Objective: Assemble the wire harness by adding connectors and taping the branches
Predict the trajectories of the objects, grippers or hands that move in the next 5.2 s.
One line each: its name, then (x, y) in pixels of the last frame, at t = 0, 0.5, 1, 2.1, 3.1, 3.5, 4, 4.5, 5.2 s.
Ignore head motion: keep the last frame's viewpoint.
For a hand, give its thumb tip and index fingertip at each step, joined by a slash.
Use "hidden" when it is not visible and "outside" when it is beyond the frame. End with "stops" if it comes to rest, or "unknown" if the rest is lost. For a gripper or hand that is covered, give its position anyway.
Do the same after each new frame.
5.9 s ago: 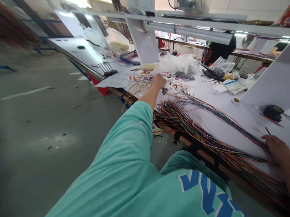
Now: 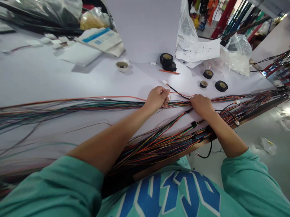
small white connector with thin wire: (169, 97) (172, 100) (175, 102) (173, 101) (174, 101) (174, 99) (178, 98) (173, 100) (174, 102)
left hand: (169, 90)/(167, 95) (175, 93)/(171, 96) (177, 92)/(175, 98) (177, 94)/(174, 99) (176, 93)/(173, 98) (176, 93)/(174, 97) (179, 92)/(178, 96) (177, 94)/(175, 98) (176, 96)/(173, 100)
right hand: (195, 102)/(191, 103) (192, 102)/(189, 102) (190, 104)/(184, 104) (190, 106)/(186, 106) (187, 103)/(183, 105) (187, 105)/(185, 107) (189, 103)/(191, 106) (192, 102)/(189, 105) (192, 107)/(188, 108)

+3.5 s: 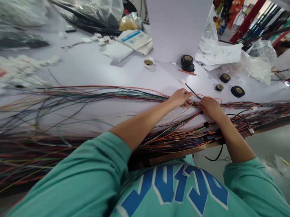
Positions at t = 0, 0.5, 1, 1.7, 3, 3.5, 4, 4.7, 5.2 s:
small white connector with thin wire: (189, 98) (193, 98) (188, 99) (190, 101) (196, 103) (201, 108) (199, 108) (198, 101) (197, 100)
left hand: (193, 93)/(190, 97) (195, 92)/(193, 96) (193, 94)/(191, 97) (192, 96)/(189, 99) (197, 105)/(201, 102) (199, 108)/(203, 101) (199, 110)/(197, 105) (199, 102)/(198, 101) (198, 101)/(197, 100)
right hand: (200, 106)/(198, 107) (203, 104)/(205, 107) (206, 104)/(202, 106) (205, 108)/(201, 108) (208, 106)/(203, 107) (203, 105)/(198, 106) (204, 108)/(199, 107) (203, 104)/(204, 105) (206, 105)/(207, 106)

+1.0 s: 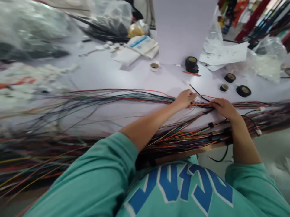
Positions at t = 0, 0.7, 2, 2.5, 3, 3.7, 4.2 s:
small white connector with thin wire: (193, 100) (195, 102) (201, 104) (206, 109) (204, 109) (203, 102) (201, 101)
left hand: (197, 95)/(195, 98) (197, 97)/(194, 100) (202, 106)/(206, 103) (203, 109)/(208, 102) (203, 110)/(202, 106) (203, 102)/(203, 102) (202, 102)/(202, 101)

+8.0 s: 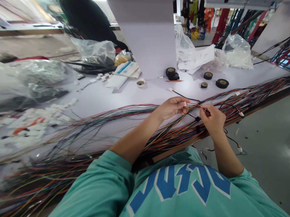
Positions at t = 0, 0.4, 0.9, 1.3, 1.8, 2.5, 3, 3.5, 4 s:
small white connector with thin wire: (185, 104) (186, 105) (184, 104) (185, 106) (186, 108) (186, 108) (187, 109) (190, 100) (195, 96)
left hand: (187, 105)/(189, 103) (188, 106)/(186, 104) (187, 105)/(186, 104) (188, 107)/(185, 105) (188, 108)/(186, 108) (188, 107)/(185, 107) (189, 108)/(186, 109) (194, 98)/(189, 99) (198, 93)/(193, 95)
right hand: (201, 109)/(198, 109) (200, 110)/(197, 111) (196, 109)/(192, 109) (195, 109)/(192, 110) (194, 109)/(191, 111) (192, 111)/(190, 112) (189, 111)/(187, 113) (185, 112)/(187, 115) (208, 105)/(205, 105)

